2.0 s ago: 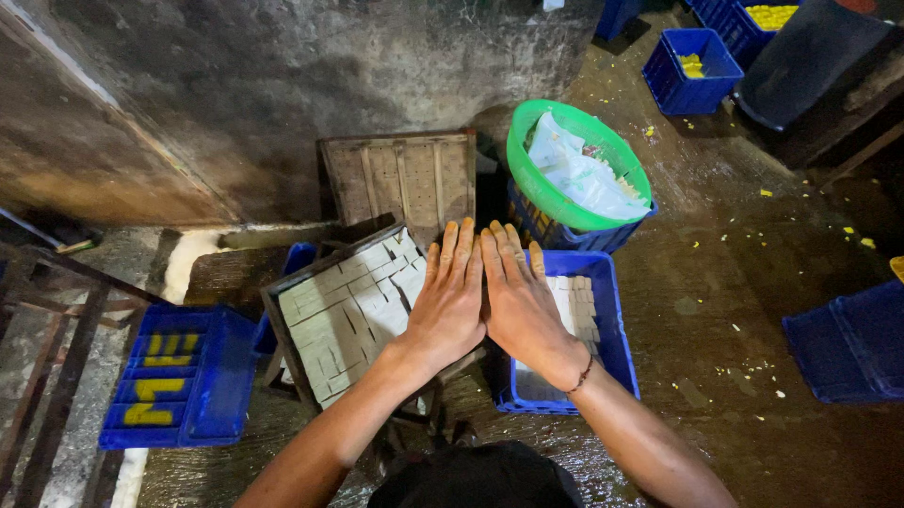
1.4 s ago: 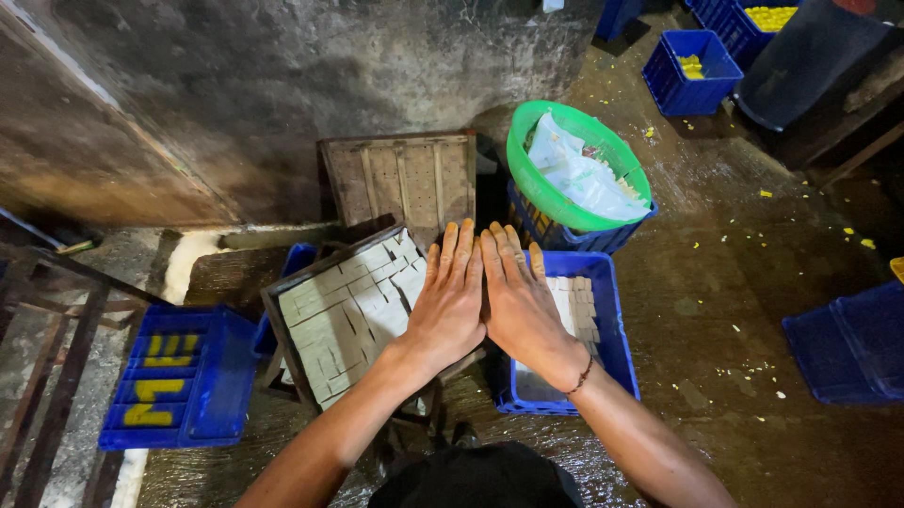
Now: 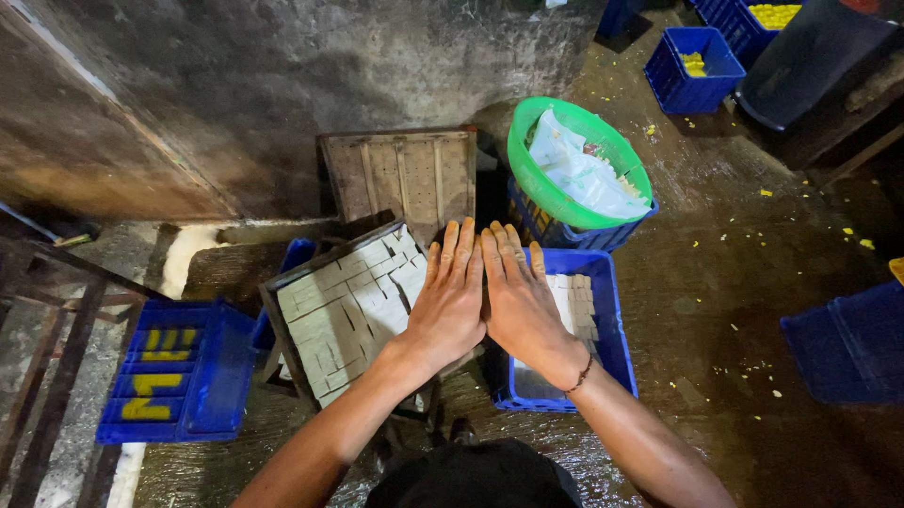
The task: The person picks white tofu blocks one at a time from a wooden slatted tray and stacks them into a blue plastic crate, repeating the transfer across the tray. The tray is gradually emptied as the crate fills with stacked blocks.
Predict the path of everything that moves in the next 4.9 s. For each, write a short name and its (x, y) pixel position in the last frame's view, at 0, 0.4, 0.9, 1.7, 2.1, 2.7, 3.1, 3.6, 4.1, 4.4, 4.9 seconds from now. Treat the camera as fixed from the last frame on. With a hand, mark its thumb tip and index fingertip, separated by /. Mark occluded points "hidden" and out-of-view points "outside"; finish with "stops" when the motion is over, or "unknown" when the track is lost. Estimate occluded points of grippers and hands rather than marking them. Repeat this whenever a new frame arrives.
stack of white tofu blocks: hidden hidden hidden hidden hidden (393, 264) (396, 261) (395, 282) (398, 297) (400, 316) (393, 356)
left hand: (478, 303)/(475, 233) (471, 358)/(463, 315) (442, 501)/(438, 503) (363, 413)/(362, 435) (362, 446)/(347, 451) (423, 501)/(416, 499) (424, 499)/(414, 501) (437, 497)/(426, 497) (427, 468)/(413, 462) (378, 337)/(383, 334) (376, 354)/(385, 347)
right hand: (492, 300)/(489, 231) (486, 349)/(492, 306) outside (480, 343)/(493, 335) (432, 338)/(442, 315) (386, 260)/(400, 248) (385, 261)/(394, 250) (387, 289)/(381, 274) (393, 312)/(384, 292) (403, 325)/(400, 312) (397, 308)/(389, 300)

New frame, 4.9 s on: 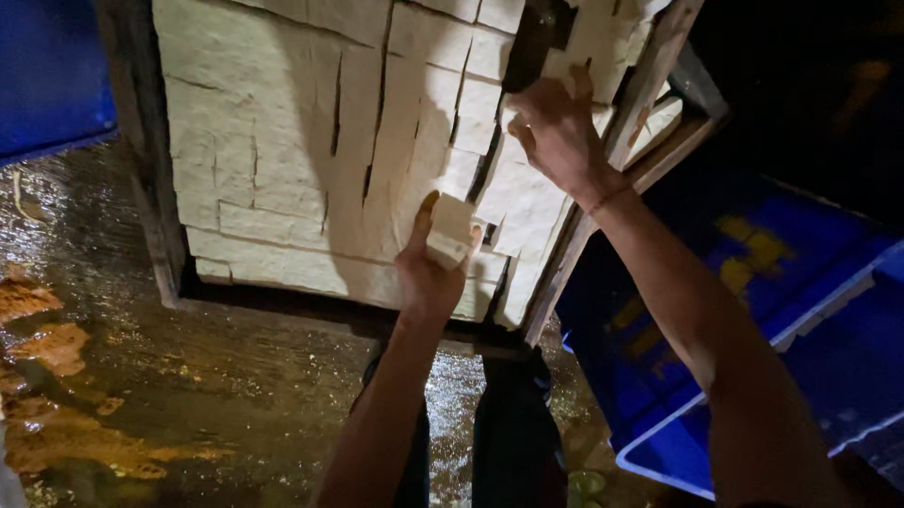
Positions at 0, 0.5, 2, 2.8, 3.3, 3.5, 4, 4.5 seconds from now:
stack of white tofu blocks: (451, 230) (442, 255) (385, 324) (616, 455) (652, 426) (639, 369) hidden hidden
stack of white tofu blocks: (520, 110) (517, 151) (456, 203) (661, 388) (694, 416) stops
left hand: (419, 213)/(438, 188) (452, 252)/(437, 216) (364, 298)/(397, 279) (605, 437)/(632, 418) (637, 391)/(665, 389) (607, 412)/(606, 395) (472, 431)/(457, 389) (411, 432)/(405, 404)
right hand: (505, 119)/(500, 93) (495, 172)/(500, 129) (432, 245)/(435, 181) (648, 388)/(666, 385) (630, 439)/(635, 414) (620, 368)/(624, 356) (662, 347)/(689, 330) (447, 216)/(450, 194)

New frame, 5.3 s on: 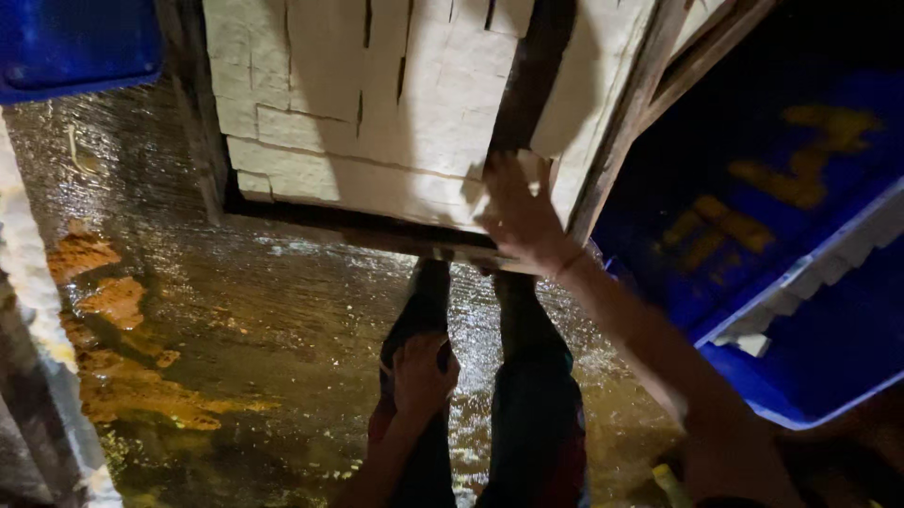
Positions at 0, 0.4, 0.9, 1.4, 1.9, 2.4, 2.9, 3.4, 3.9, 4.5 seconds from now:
stack of white tofu blocks: (487, 186) (479, 214) (438, 156) (428, 182) (439, 190) (445, 203) (430, 225) (607, 325) (722, 371) (713, 306)
stack of white tofu blocks: hidden hidden hidden outside outside outside (481, 8) (728, 291) (701, 297) (711, 307)
left hand: (454, 351)/(444, 328) (441, 226)/(441, 216) (427, 142)/(437, 114) (415, 163)/(434, 143) (415, 169)/(445, 156) (414, 181)/(445, 164) (415, 215)/(435, 201) (584, 301)/(618, 295) (733, 344)/(746, 324) (756, 306)/(735, 302)
right hand: (473, 215)/(476, 168) (474, 237)/(478, 193) unknown

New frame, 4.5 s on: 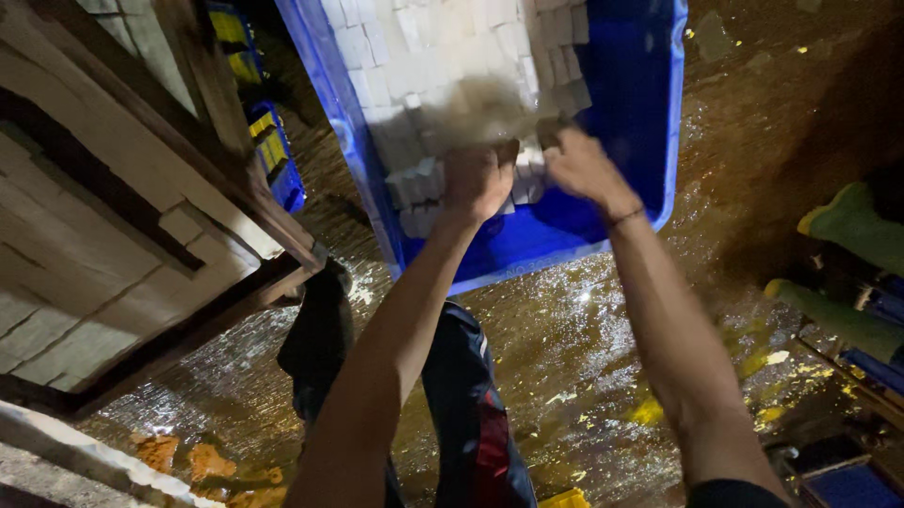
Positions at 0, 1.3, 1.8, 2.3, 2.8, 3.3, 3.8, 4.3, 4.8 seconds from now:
stack of white tofu blocks: hidden outside (20, 167) (67, 204) (93, 237) (576, 123) (565, 145) stops
left hand: (531, 134)/(519, 144) (352, 391)/(324, 365) (345, 392)/(320, 373) (342, 387)/(320, 369) (326, 388)/(305, 365) (356, 380)/(337, 360) (361, 380)/(343, 362) (324, 378)/(301, 360) (310, 368)/(290, 354)
right hand: (525, 145)/(522, 130) (1, 175)/outside (80, 165)/(50, 140) (133, 205)/(83, 173) (157, 251)/(135, 218) (571, 134)/(580, 111) (559, 136)/(562, 122) outside unknown

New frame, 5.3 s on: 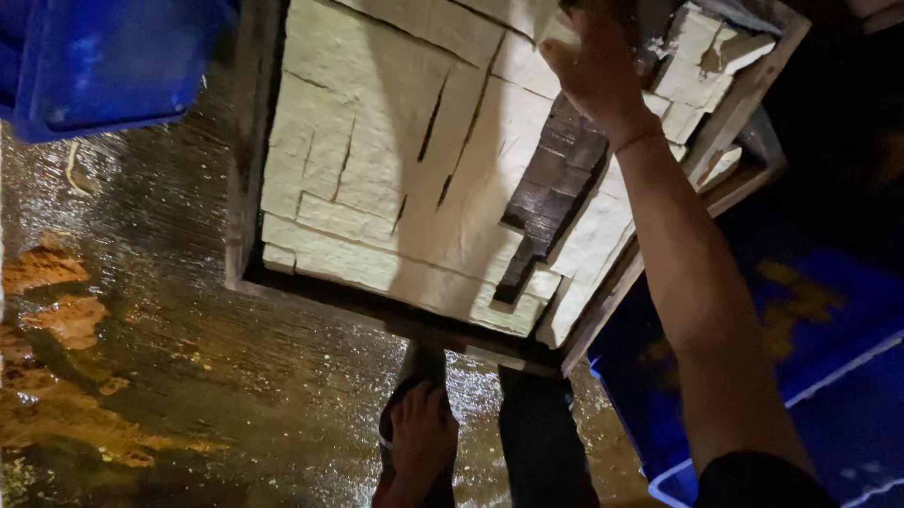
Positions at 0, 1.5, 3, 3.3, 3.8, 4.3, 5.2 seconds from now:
stack of white tofu blocks: hidden (456, 251) (633, 460) (683, 503) (733, 438) (672, 393) hidden
stack of white tofu blocks: hidden (514, 135) (688, 376) (660, 375) (694, 398) (694, 398) hidden
left hand: (450, 413)/(438, 385) (426, 235)/(446, 217) (628, 440)/(643, 428) (684, 483)/(696, 469) (722, 422)/(721, 402) (667, 448)/(681, 419) (369, 412)/(353, 383)

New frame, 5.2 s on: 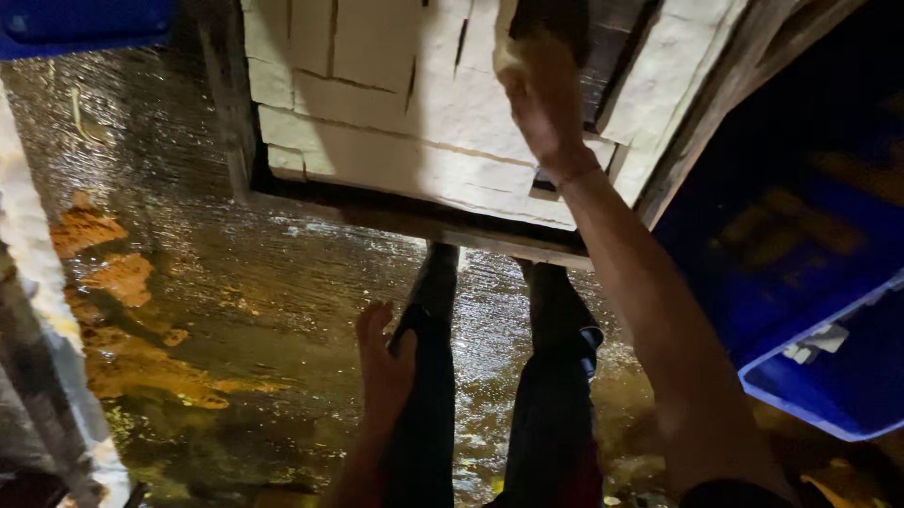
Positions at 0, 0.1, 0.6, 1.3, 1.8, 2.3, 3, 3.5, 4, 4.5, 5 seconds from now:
stack of white tofu blocks: (508, 54) (517, 62) (510, 108) (485, 194) (444, 225) (443, 238) (555, 271) (787, 353) (829, 308) stops
stack of white tofu blocks: hidden hidden hidden (538, 116) (538, 138) (520, 178) (731, 316) (779, 298) (789, 313) hidden hidden
left hand: (410, 329)/(389, 301) (407, 332)/(386, 303) (424, 315)/(400, 285) (447, 167)/(462, 149) (408, 207)/(441, 187) (412, 218)/(434, 196) (548, 254)/(575, 237) (793, 330)/(808, 317) (886, 270)/(860, 259) (861, 343)/(870, 302) (540, 312)/(541, 291)
right hand: (489, 52)/(502, 13) (490, 71)/(505, 37) (481, 149)/(491, 107) (474, 179)/(484, 132) (509, 136)/(516, 107) (488, 191)/(500, 143) (718, 334)/(738, 268) (785, 277)/(789, 263) (811, 308)/(819, 290) outside (576, 162)/(572, 133)

